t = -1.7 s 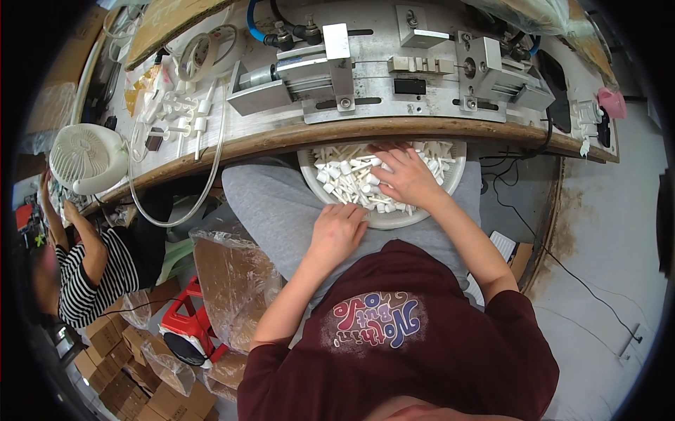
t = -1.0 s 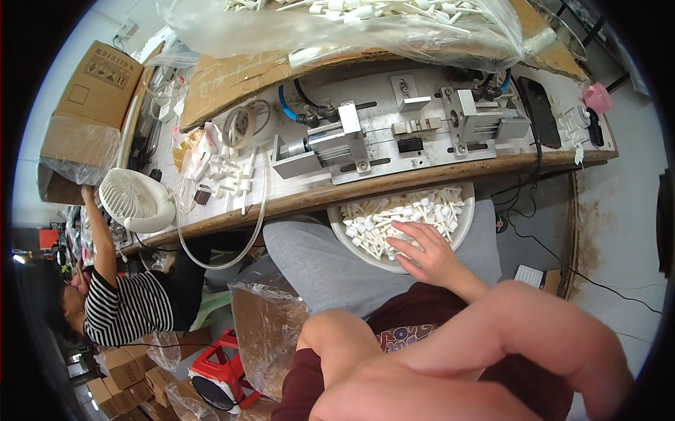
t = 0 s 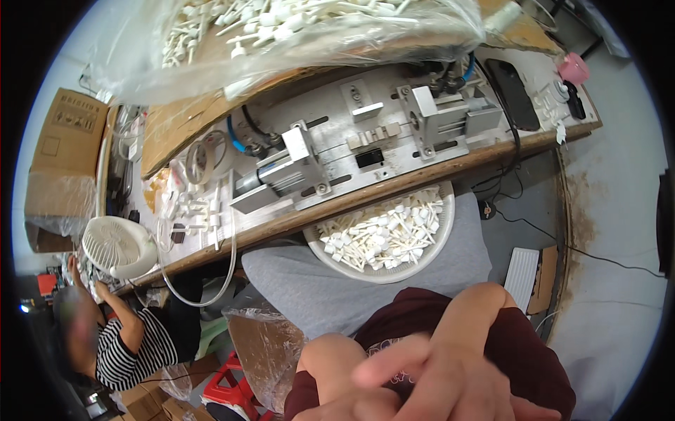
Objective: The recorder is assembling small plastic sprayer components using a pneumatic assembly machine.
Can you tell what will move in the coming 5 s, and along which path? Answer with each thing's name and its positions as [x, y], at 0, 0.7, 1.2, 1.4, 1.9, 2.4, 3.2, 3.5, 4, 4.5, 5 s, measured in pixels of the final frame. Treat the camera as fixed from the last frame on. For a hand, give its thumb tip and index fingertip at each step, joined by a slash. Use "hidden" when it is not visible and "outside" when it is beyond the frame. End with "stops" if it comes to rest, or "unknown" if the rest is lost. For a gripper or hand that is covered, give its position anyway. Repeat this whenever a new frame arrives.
white plastic sprayer nozzle: hidden hidden hidden hidden hidden hidden hidden hidden hidden [440, 236] [369, 138]
white plastic sprayer nozzle: hidden hidden hidden hidden hidden hidden hidden hidden hidden [363, 193] [318, 224]
right hand: [482, 396]/[500, 393] [541, 420]/outside unknown

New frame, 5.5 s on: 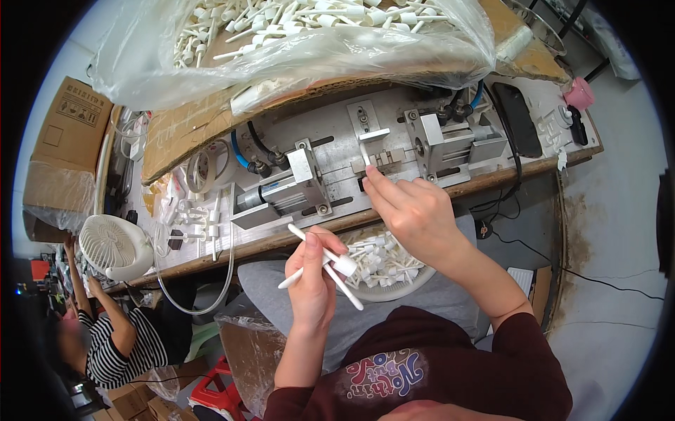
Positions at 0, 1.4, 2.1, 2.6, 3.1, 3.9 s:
white plastic sprayer nozzle: [325, 253] [374, 185] [368, 162] hidden hidden hidden
white plastic sprayer nozzle: [341, 284] [332, 276] [321, 208] [368, 208] [366, 156] hidden
white plastic sprayer nozzle: [292, 279] [287, 273] [288, 281] [341, 277] [310, 254] [362, 176]
left hand: [303, 234]/[339, 249] [289, 226]/[327, 251] [301, 235]/[306, 200] [370, 243]/[367, 213] [345, 243]/[337, 205] [370, 223]/[365, 199]
right hand: [384, 205]/[374, 183] [392, 217]/[384, 199] [387, 217]/[376, 197] [387, 246]/[381, 222] [389, 214]/[383, 197] [402, 13]/outside

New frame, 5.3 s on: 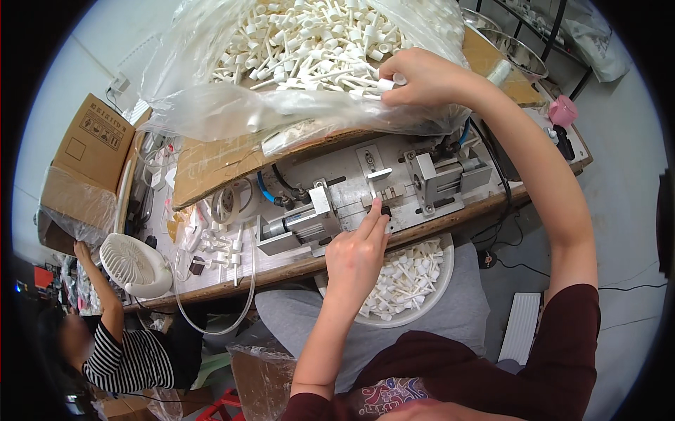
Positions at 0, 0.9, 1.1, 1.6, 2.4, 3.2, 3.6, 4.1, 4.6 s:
white plastic sprayer nozzle: hidden [383, 261] [374, 253] [376, 219] [375, 201] hidden hidden hidden hidden
white plastic sprayer nozzle: hidden [408, 224] [430, 207] [452, 211] [435, 228] [375, 196] [379, 210] hidden hidden
white plastic sprayer nozzle: hidden [420, 197] [443, 176] [471, 190] [451, 211] [434, 225] [416, 232] [376, 205] [374, 193]
white plastic sprayer nozzle: hidden hidden [402, 236] [422, 231] [421, 250] hidden hidden [434, 247] [437, 241]
left hand: [386, 236]/[384, 220] [386, 279]/[384, 244] [370, 270]/[363, 243] [382, 244]/[378, 224] [403, 251]/[395, 224] [385, 234]/[384, 219] [408, 257]/[407, 232] [387, 241]/[384, 220] [385, 236]/[380, 218]
right hand: [388, 93]/[391, 83] [419, 223]/[403, 240] [438, 198]/[420, 210] [458, 210]/[441, 212] [436, 230]/[424, 223] [427, 239]/[413, 261] [417, 253]/[419, 277] [445, 248]/[422, 237] [427, 267]/[435, 240]

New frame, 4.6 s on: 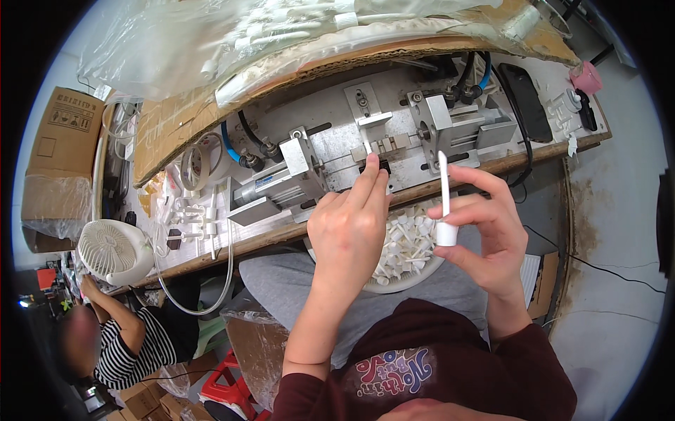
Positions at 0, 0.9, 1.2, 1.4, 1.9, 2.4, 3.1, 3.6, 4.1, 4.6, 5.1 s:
clear plastic bag of white parts: [285, 32] [285, 32] [285, 32] [285, 32] outside outside outside [261, 47] stops
white plastic sprayer nozzle: [445, 205] [369, 144] [368, 146] [379, 176] hidden hidden hidden hidden hidden hidden hidden
white plastic sprayer nozzle: hidden hidden hidden hidden hidden hidden hidden [360, 22] [379, 163] [368, 144] hidden
white plastic sprayer nozzle: hidden hidden hidden hidden hidden hidden hidden [286, 38] [263, 32] [301, 95] [384, 166]
white plastic sprayer nozzle: hidden hidden hidden hidden hidden hidden hidden hidden hidden [284, 105] [378, 182]
left hand: [381, 198]/[376, 176] [404, 280]/[401, 260] [409, 282]/[401, 240] [406, 285]/[401, 250] [311, 103]/[320, 38] [249, 138]/[251, 118] [237, 103]/[237, 84] [274, 50]/[263, 34] [253, 43]/[239, 47] [292, 114]/[305, 100] [372, 201]/[377, 180]
right hand: [435, 245]/[448, 214] [391, 198]/[384, 184] [373, 196]/[375, 182] outside [381, 103]/[386, 99] [455, 75]/[443, 58] [415, 42]/[421, 39] [352, 36]/[374, 22] [402, 202]/[394, 185] [392, 192]/[384, 182] [396, 212]/[391, 183]

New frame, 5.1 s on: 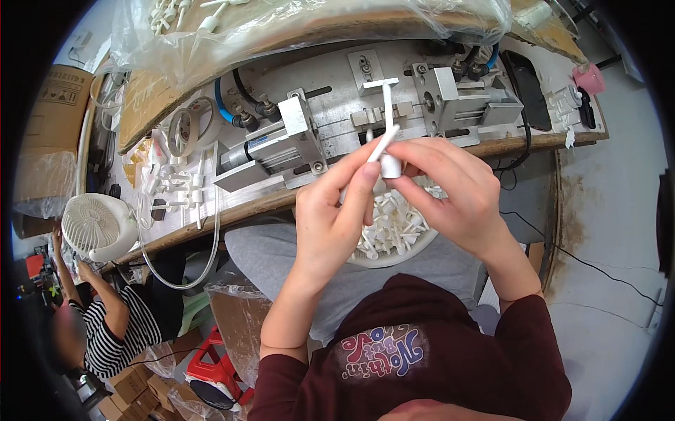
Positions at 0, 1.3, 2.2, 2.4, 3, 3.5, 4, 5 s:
white plastic sprayer nozzle: [381, 147] [366, 117] [381, 98] hidden hidden hidden hidden hidden
white plastic sprayer nozzle: hidden hidden hidden hidden [368, 155] [368, 106] [372, 149] hidden
white plastic sprayer nozzle: hidden hidden hidden hidden [493, 146] [458, 188] [429, 179] [393, 136]
white plastic sprayer nozzle: hidden hidden hidden hidden [501, 161] [508, 157] [476, 123] [476, 159]
left hand: [373, 167]/[379, 146] [377, 171]/[376, 149] [410, 155]/[396, 135] [425, 189]/[410, 167] [390, 196]/[382, 164] [388, 152]/[382, 135] [430, 198]/[411, 180] [385, 233]/[371, 225]
right hand: [398, 179]/[396, 148] outside unknown

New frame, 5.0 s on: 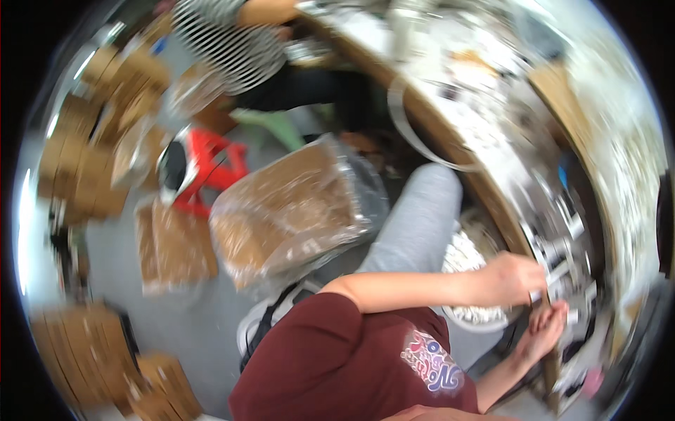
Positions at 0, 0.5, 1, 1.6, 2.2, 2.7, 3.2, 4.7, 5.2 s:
white plastic sprayer nozzle: [563, 279] [567, 265] [569, 260] [534, 281] hidden hidden hidden hidden hidden
white plastic sprayer nozzle: [565, 326] [559, 331] [563, 333] [557, 274] [568, 258] hidden hidden hidden hidden
white plastic sprayer nozzle: hidden hidden hidden hidden [630, 210] [583, 265] [565, 259] hidden hidden
bunch of white sprayer nozzles: hidden hidden hidden hidden hidden hidden [613, 187] [611, 305] [592, 326]
left hand: [525, 301]/[537, 292] [539, 282]/[553, 278] [543, 281]/[555, 275] [626, 217]/[632, 211] [627, 219]/[631, 205] [563, 275]/[577, 273] [539, 277]/[550, 273] [551, 284]/[566, 275] [542, 278]/[555, 274]
right hand: [565, 309]/[553, 306] [564, 336]/[553, 326] [551, 327]/[564, 321] [540, 291]/[553, 286] [543, 281]/[553, 277] [625, 191]/[631, 197] [610, 208]/[616, 202] [606, 301]/[617, 291] [588, 315]/[596, 311]

